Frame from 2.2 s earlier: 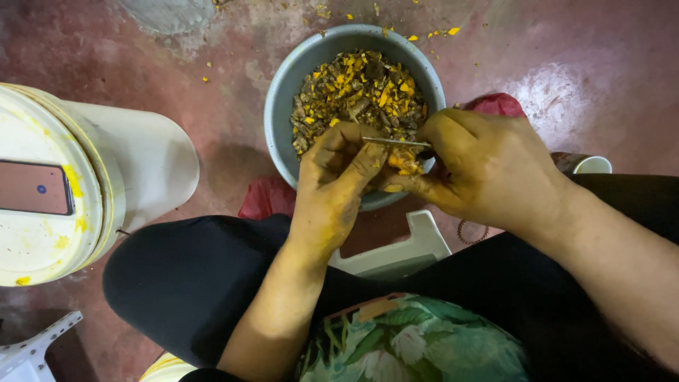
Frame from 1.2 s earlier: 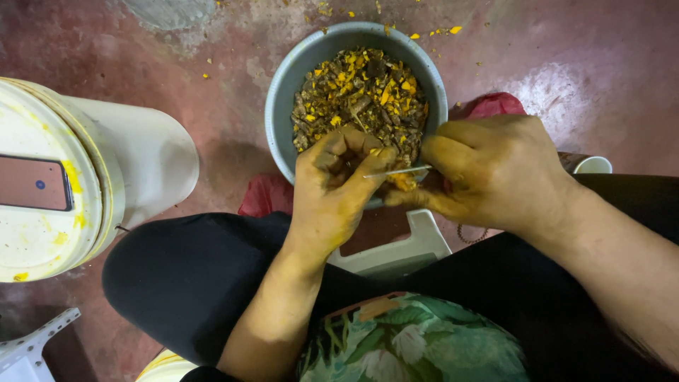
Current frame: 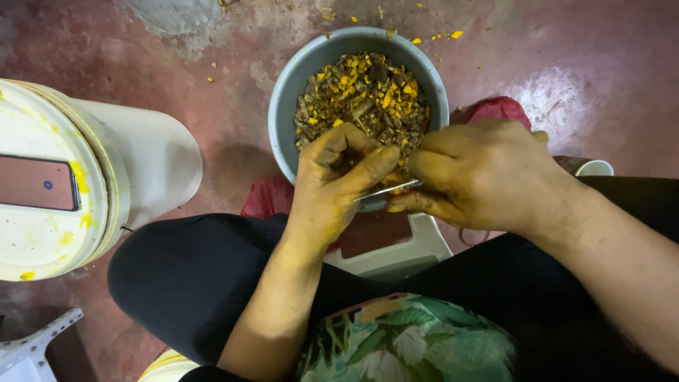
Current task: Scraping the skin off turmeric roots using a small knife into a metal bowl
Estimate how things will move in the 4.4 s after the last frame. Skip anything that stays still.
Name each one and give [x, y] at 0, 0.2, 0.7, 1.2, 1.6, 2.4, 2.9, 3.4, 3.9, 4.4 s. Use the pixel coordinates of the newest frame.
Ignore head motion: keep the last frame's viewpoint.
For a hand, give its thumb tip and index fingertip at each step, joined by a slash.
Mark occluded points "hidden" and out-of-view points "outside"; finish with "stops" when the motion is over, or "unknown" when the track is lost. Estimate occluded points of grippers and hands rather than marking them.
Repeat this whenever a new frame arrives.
small knife: [396, 188] [395, 199] [398, 184] [394, 191] [414, 168] [401, 196] [444, 103] [386, 140] [383, 147] [392, 141]
small turmeric root: [394, 178] [391, 179] [396, 184] [390, 176] [390, 156] [396, 171] [374, 152] [374, 117] [376, 123] [380, 123]
left hand: [392, 151]/[376, 164] [392, 152]/[371, 167] [394, 151]/[367, 171] [391, 149]/[370, 168] [374, 150]/[375, 140] [389, 149]/[381, 166] [365, 132]/[378, 109] [368, 141]/[366, 102] [375, 151]/[370, 116] [380, 152]/[375, 114]
right hand: [392, 202]/[429, 174] [391, 207]/[433, 179] [386, 209]/[429, 172] [391, 204]/[435, 176] [408, 185]/[443, 174] [402, 189]/[449, 181] [433, 153]/[436, 109] [408, 165]/[392, 100] stops

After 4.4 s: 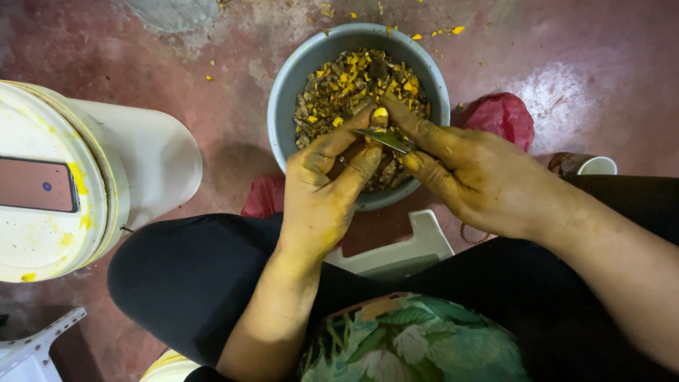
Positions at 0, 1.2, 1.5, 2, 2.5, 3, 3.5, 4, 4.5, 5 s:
small knife: [389, 140] [390, 137] [387, 139] [392, 144] [387, 139] [402, 127] [390, 154] [399, 123] [394, 124] [388, 141]
small turmeric root: [378, 122] [378, 121] [382, 127] [372, 123] [374, 126] [372, 127] [380, 127] [393, 140] [399, 149] [387, 143]
left hand: [377, 151]/[372, 113] [375, 146]/[368, 113] [384, 153]/[378, 134] [366, 140]/[371, 111] [363, 145]/[367, 120] [364, 142]/[368, 111] [377, 154]/[387, 132] [391, 154]/[408, 147] [390, 162]/[403, 149] [380, 158]/[397, 144]
right hand: [409, 164]/[387, 102] [414, 163]/[393, 95] [408, 163]/[389, 100] [411, 167]/[400, 83] [404, 154]/[384, 110] [426, 155]/[411, 79] [413, 176]/[388, 103] [423, 154]/[406, 82] [417, 157]/[392, 102] [414, 165]/[391, 102]

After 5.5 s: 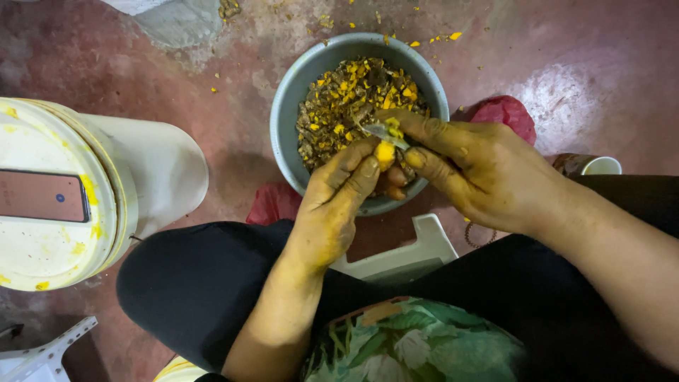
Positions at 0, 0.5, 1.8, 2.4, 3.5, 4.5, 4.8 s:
small knife: [389, 136] [380, 161] [392, 135] [389, 151] [396, 115] [388, 139] [386, 147]
small turmeric root: [384, 154] [378, 133] [386, 140] [385, 130] [388, 138] [375, 139] [376, 137]
left hand: [374, 165]/[392, 151] [366, 153]/[376, 137] [379, 158]/[394, 145] [369, 156]/[378, 119] [381, 157]/[395, 134] [363, 152]/[380, 148] [368, 156]/[382, 148]
right hand: [413, 164]/[392, 114] [402, 182]/[387, 105] [410, 161]/[391, 107] [411, 173]/[400, 103] [415, 150]/[402, 85] [408, 169]/[397, 94] [406, 171]/[387, 105]

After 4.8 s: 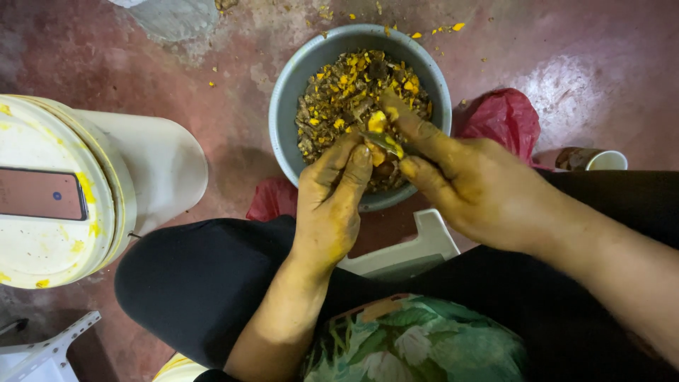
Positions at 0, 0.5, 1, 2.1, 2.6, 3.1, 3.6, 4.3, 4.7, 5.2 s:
small knife: [386, 143] [381, 155] [403, 106] [415, 95] [411, 94] [403, 93] [428, 30] [500, 111] [489, 134] [472, 107]
small turmeric root: [376, 134] [372, 132] [325, 120] hidden hidden hidden hidden hidden hidden hidden
left hand: [367, 153]/[382, 144] [356, 152]/[379, 137] [317, 153]/[316, 125] [418, 199]/[425, 132] [379, 151]/[372, 106] [393, 139]/[406, 103] [351, 162]/[346, 110] [355, 152]/[354, 129] [352, 126]/[368, 104] [339, 79]/[349, 70]
right hand: [406, 168]/[387, 100] [406, 177]/[379, 109] [428, 147]/[419, 75] [429, 146]/[424, 122] [423, 111]/[405, 69] [422, 112]/[400, 70] [483, 70]/[451, 24] [561, 189]/[562, 155] [562, 201]/[507, 121] [511, 139]/[474, 105]

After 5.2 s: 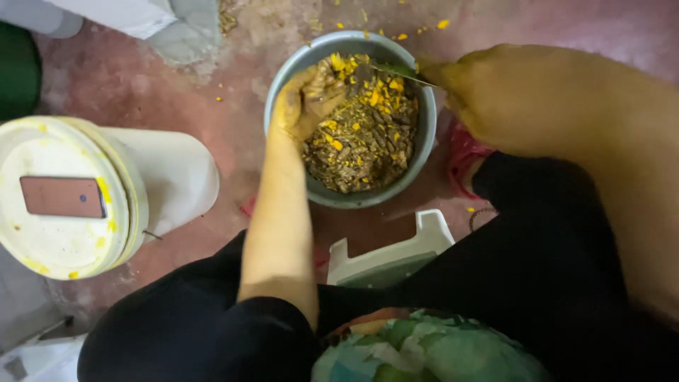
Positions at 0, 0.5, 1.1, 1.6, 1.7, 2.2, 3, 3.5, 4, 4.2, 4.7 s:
small knife: [412, 79] [337, 76] [337, 133] [334, 108] [333, 100] hidden hidden [333, 71] [339, 95] [337, 98] [336, 117]
thick knobby turmeric root: [321, 85] [326, 86] [329, 113] [318, 60] [313, 76] [306, 87] [308, 85] [312, 73] [320, 81] [322, 87] [330, 96]
left hand: [314, 72]/[326, 64] [285, 75]/[328, 63] [272, 108]/[332, 88] [243, 71]/[317, 34] [238, 78]/[309, 43] [213, 75]/[303, 39] [211, 72]/[303, 35] [250, 65]/[318, 32] [281, 68]/[321, 46] [278, 73]/[320, 51] [288, 97]/[322, 80]
right hand: [449, 105]/[416, 77] [379, 93]/[365, 76] [357, 139]/[357, 131] [356, 92]/[370, 71] [363, 103]/[377, 86] [356, 113]/[364, 103] [362, 109]/[375, 101] [346, 105]/[361, 91] [360, 112]/[369, 98] [364, 119]/[373, 112] [353, 139]/[371, 144]

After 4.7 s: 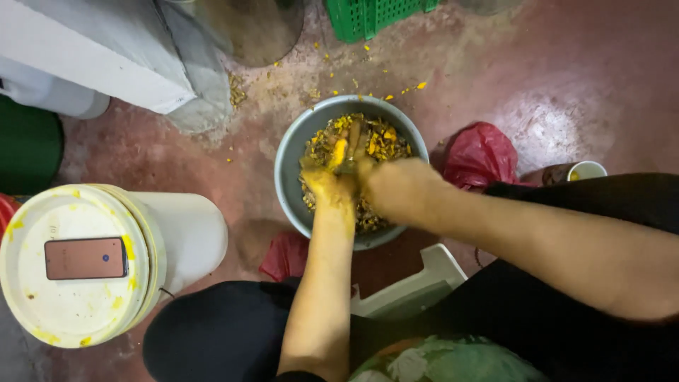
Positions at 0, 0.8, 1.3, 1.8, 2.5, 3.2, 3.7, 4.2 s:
small knife: [348, 169] [349, 174] [350, 119] [343, 114] [355, 151] [346, 159] [340, 163] [370, 104]
thick knobby turmeric root: [338, 153] [334, 150] [338, 148] [339, 134] [340, 139] [332, 140] [334, 142] [351, 138]
left hand: [301, 156]/[331, 140] [275, 148]/[339, 122] [295, 130]/[338, 124] [288, 128]/[344, 114] [300, 132]/[339, 114] [291, 137]/[336, 118] [284, 144]/[339, 118] [320, 120]/[352, 99]
right hand: [365, 186]/[381, 190] [364, 186]/[377, 186] [362, 141]/[374, 132] [356, 132]/[364, 127] [364, 156]/[380, 156] [355, 167]/[368, 166] [348, 183]/[360, 176] [349, 124]/[364, 105]

